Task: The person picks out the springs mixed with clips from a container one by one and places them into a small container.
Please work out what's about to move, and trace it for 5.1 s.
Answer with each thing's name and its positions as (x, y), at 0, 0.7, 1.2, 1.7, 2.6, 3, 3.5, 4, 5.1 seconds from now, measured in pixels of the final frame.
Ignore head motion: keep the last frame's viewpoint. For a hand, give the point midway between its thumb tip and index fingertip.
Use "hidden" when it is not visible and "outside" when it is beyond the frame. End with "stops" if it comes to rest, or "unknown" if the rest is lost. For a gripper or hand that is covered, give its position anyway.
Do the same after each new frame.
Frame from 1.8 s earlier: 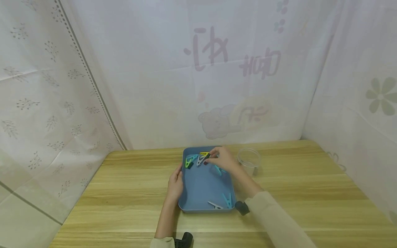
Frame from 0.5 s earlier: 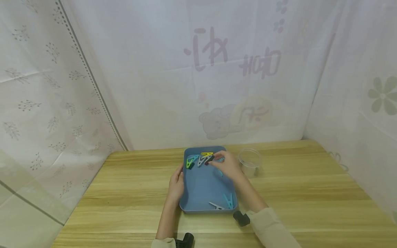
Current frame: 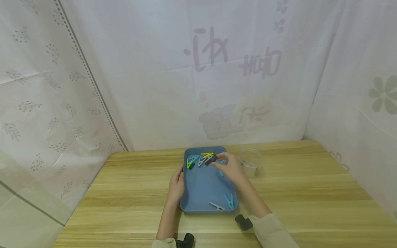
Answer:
dark green spring: (214, 158) (219, 159) (221, 159) (223, 160) (226, 158) (227, 157) (229, 156) (230, 155) (235, 154)
right hand: (222, 160) (227, 161) (229, 161) (230, 161) (233, 159) (235, 158) (237, 157) (239, 157) (243, 155)

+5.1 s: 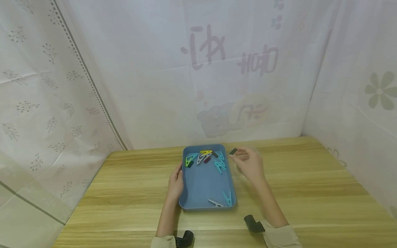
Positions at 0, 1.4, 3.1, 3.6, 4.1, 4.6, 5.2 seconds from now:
dark green spring: (233, 152) (243, 149) (254, 148) (255, 150) (254, 152) stops
right hand: (241, 153) (251, 150) (263, 149) (264, 151) (263, 153) stops

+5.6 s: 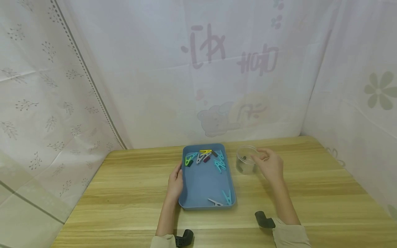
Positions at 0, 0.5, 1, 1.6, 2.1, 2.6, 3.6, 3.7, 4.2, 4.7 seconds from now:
right hand: (262, 152) (261, 152) (259, 152) (256, 151) (250, 151) (247, 151) (236, 154) (236, 154) (233, 152) (230, 151)

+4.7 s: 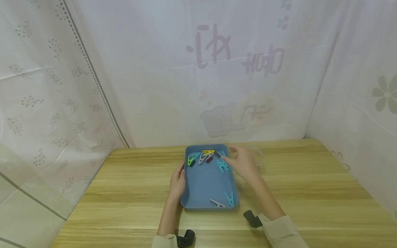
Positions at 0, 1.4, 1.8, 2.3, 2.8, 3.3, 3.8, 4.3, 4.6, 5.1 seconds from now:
right hand: (233, 152) (224, 155) (223, 156) (219, 159) (221, 162) (219, 161) stops

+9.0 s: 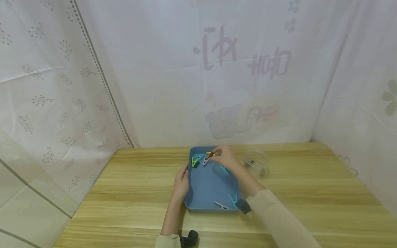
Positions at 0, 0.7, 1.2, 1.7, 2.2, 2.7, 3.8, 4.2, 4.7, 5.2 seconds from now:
dark red spring: (211, 156) (212, 156) (212, 155) (214, 155) (214, 156) (216, 157) (220, 157) (222, 158) (224, 158) (226, 158)
right hand: (218, 157) (218, 158) (220, 158) (221, 157) (222, 158) (223, 159) (227, 158) (229, 160) (232, 160) (233, 160)

